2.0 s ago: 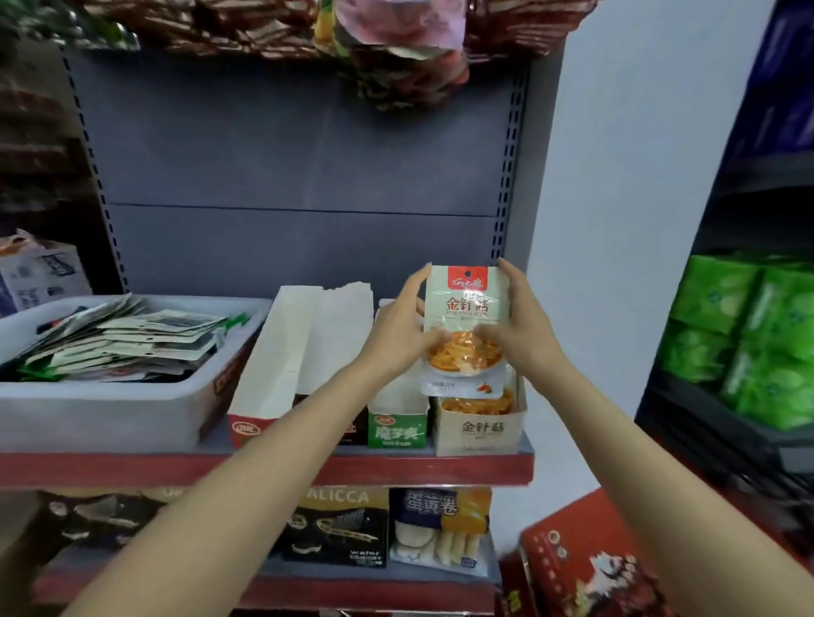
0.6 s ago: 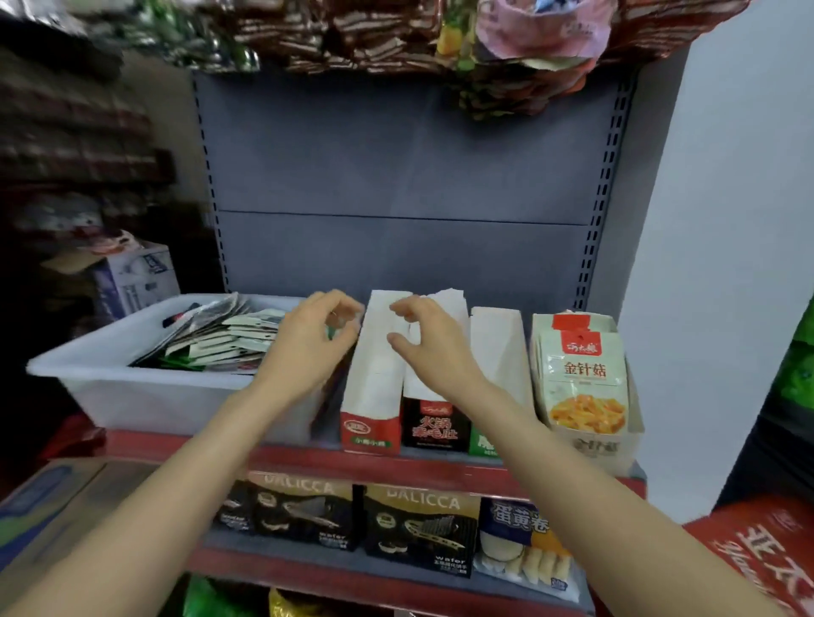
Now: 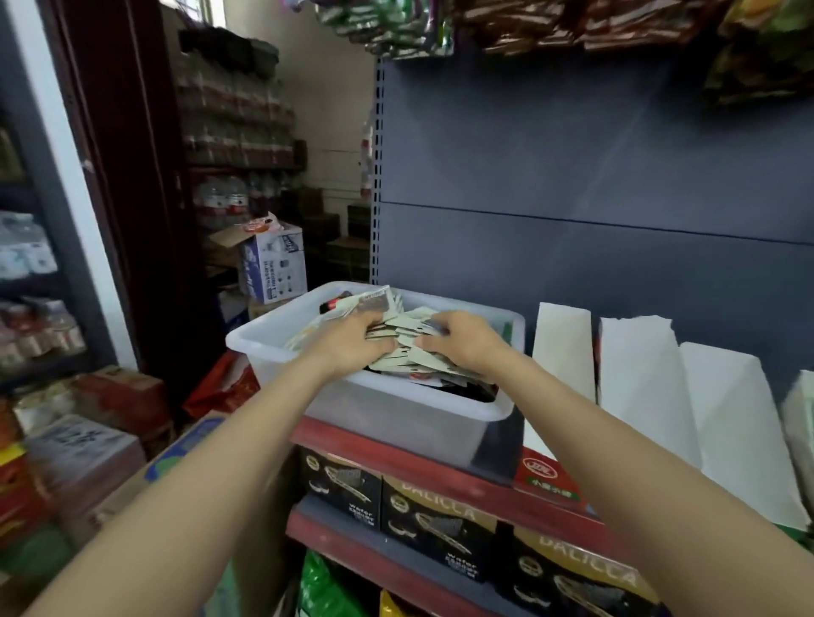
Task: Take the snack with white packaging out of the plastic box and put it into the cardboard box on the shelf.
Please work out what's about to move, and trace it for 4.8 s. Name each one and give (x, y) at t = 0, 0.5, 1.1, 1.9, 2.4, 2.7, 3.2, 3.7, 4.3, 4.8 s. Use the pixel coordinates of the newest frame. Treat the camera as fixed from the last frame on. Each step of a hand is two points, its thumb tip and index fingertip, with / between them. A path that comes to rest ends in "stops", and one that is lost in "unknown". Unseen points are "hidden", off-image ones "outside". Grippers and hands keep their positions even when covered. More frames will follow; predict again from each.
white enoki mushroom snack packet: (404, 327) (439, 317) (560, 327) outside (802, 465) (798, 463) outside stops
white enoki mushroom snack packet: hidden hidden hidden hidden hidden hidden (454, 332) (406, 326) (489, 309) (670, 362)
left hand: (398, 341)/(390, 322) (408, 324)/(404, 315) (571, 296)/(556, 303) outside outside outside (433, 305)/(422, 302) (411, 341)/(395, 314) (465, 285)/(462, 294) (661, 325)/(654, 322)
right hand: (413, 336)/(428, 334) (469, 314)/(463, 324) (623, 349)/(655, 301) outside outside outside (496, 339)/(494, 313) (420, 340)/(425, 340) (531, 310)/(518, 311) (731, 364)/(764, 315)

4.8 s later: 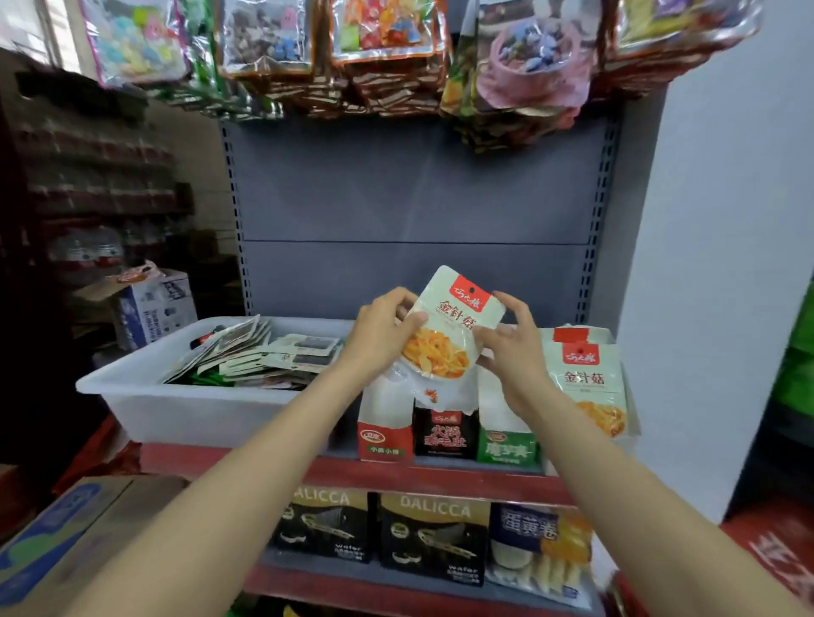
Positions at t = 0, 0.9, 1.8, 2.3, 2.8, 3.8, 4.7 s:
white enoki mushroom snack packet: (445, 336) (584, 391) (585, 400) (585, 400) (585, 400) (585, 400) hidden
white enoki mushroom snack packet: hidden hidden hidden (270, 356) (299, 342) (538, 343) (584, 395)
left hand: (425, 310)/(425, 309) (579, 391)/(570, 318) (330, 342)/(329, 328) (272, 366)/(256, 347) (267, 355)/(261, 327) (525, 339)/(509, 330) (573, 402)/(563, 347)
right hand: (474, 330)/(489, 294) (600, 399)/(615, 334) (379, 353)/(374, 326) (272, 366)/(294, 365) (315, 324)/(306, 335) (575, 341)/(590, 312) (599, 408)/(611, 337)

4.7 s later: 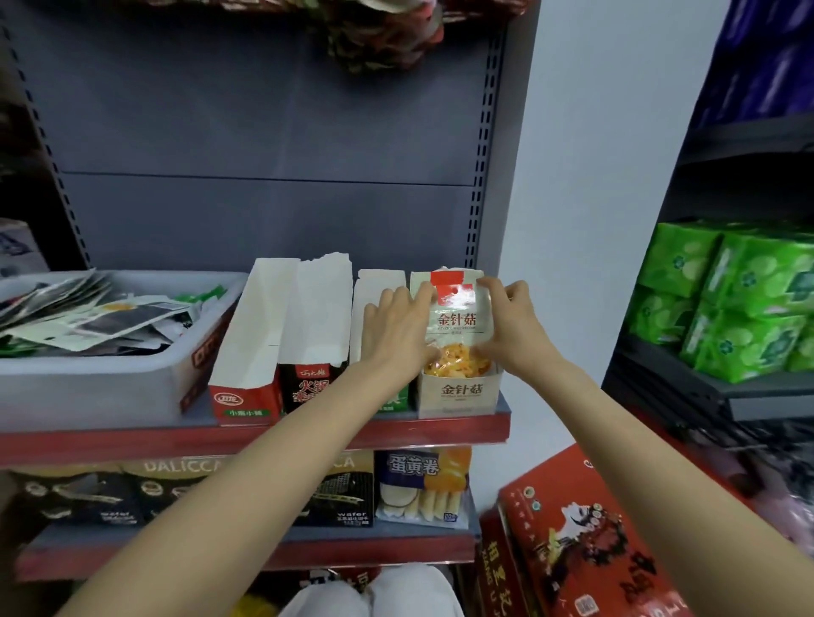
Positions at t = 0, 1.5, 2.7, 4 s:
white enoki mushroom snack packet: (102, 322) (44, 302) (446, 285) (458, 335)
left hand: (442, 344)/(433, 290) outside/(25, 291) (416, 301)/(403, 282) (441, 365)/(435, 278)
right hand: (465, 349)/(480, 278) (101, 305)/(86, 310) (461, 279)/(476, 242) (466, 371)/(482, 316)

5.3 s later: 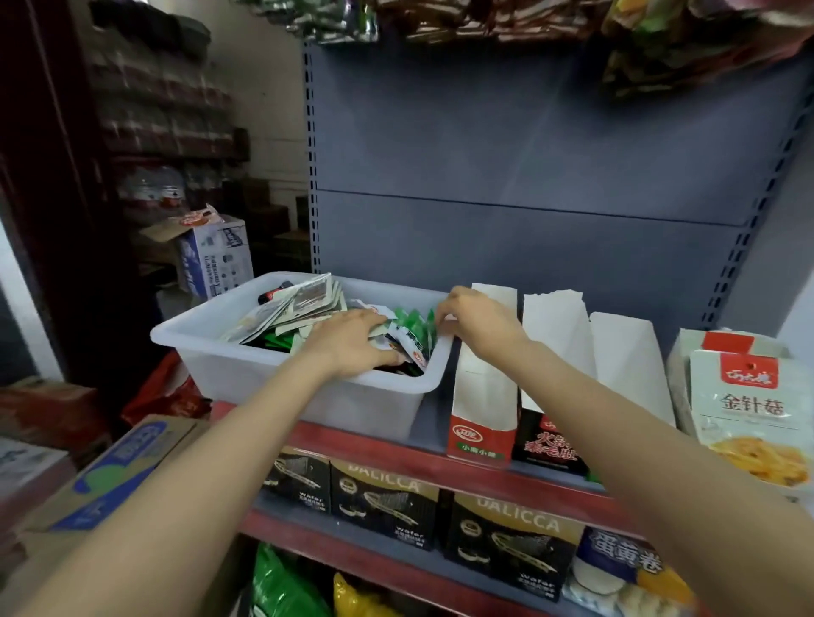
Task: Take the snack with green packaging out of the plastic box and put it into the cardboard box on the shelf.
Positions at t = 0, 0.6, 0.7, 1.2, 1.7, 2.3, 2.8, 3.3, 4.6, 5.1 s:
green konjac snack packet: (404, 340) (433, 298) (443, 298) (626, 333) (762, 311) (671, 322) (643, 363) (653, 375) stops
green konjac snack packet: hidden hidden hidden hidden hidden hidden hidden hidden (474, 306) (651, 301)
left hand: (405, 352)/(389, 309) (409, 283)/(417, 288) (417, 267)/(425, 275) (592, 299)/(620, 288) (577, 310)/(600, 291) (582, 314)/(590, 313) (586, 314)/(612, 312) (464, 290)/(482, 278) (443, 301)/(416, 255) (576, 309)/(573, 304)
right hand: (450, 319)/(435, 322) (472, 261)/(472, 272) (478, 262)/(471, 267) (604, 251)/(566, 274) (724, 249)/(725, 254) (638, 293)/(642, 291) (623, 326)/(619, 317) (523, 300)/(520, 292) (527, 286)/(520, 286) (688, 269)/(691, 246)

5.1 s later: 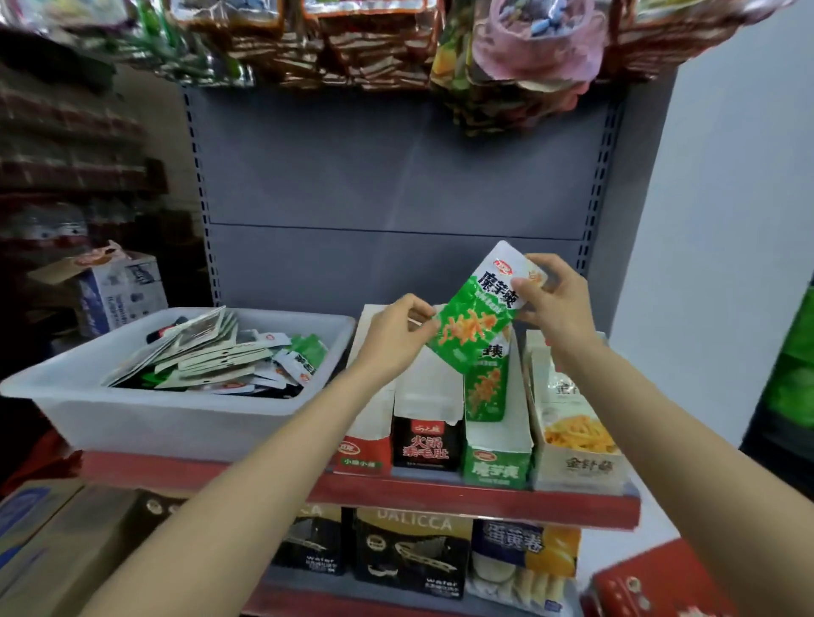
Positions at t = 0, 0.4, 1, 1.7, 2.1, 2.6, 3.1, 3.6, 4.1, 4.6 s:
green konjac snack packet: (483, 309) (502, 315) (490, 370) (482, 367) (482, 367) (482, 367) (482, 367) (482, 367) (482, 367) hidden
green konjac snack packet: hidden hidden hidden hidden (291, 352) (280, 350) (354, 325) (510, 312) (498, 346) (489, 374)
left hand: (436, 321)/(433, 317) (466, 341)/(453, 336) (466, 357)/(465, 359) (351, 324)/(354, 322) (265, 364)/(234, 364) (262, 360)/(240, 340) (350, 341)/(335, 327) (448, 336)/(441, 320) (469, 365)/(459, 341) (469, 353)/(460, 338)
right hand: (515, 280)/(515, 261) (514, 277)/(508, 266) (501, 330)/(495, 322) (400, 330)/(397, 321) (280, 380)/(308, 376) (298, 311)/(294, 324) (391, 290)/(390, 291) (521, 271)/(526, 261) (497, 308)/(494, 301) (498, 326)/(488, 323)

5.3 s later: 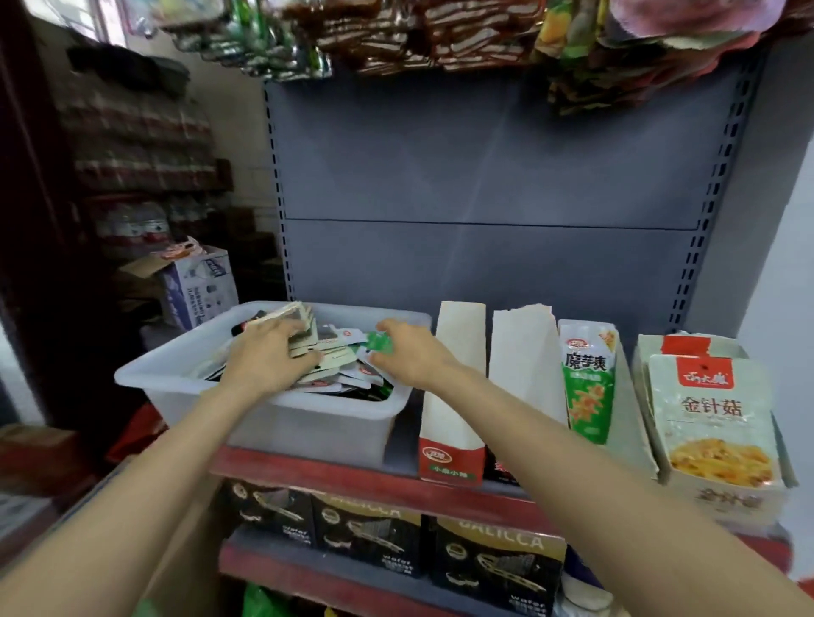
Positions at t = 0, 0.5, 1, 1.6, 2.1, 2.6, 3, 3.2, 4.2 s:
green konjac snack packet: (379, 343) (369, 364) (400, 330) (612, 309) (596, 361) (590, 386) (591, 371) stops
green konjac snack packet: hidden hidden hidden hidden hidden (380, 357) (380, 357) (380, 357) (407, 330)
left hand: (325, 351)/(303, 330) (321, 352)/(305, 328) (399, 347)/(378, 295) (537, 343)/(534, 324) (569, 374)/(549, 340) (565, 358)/(551, 334) (426, 327)/(426, 317) (342, 350)/(325, 322) (375, 343)/(363, 307)
right hand: (371, 354)/(377, 332) (375, 332)/(387, 349) (450, 288)/(437, 303) (641, 278)/(638, 256) (607, 318)/(586, 308) (589, 332)/(581, 312) (468, 333)/(463, 324) (395, 349)/(396, 326) (446, 300)/(430, 299)

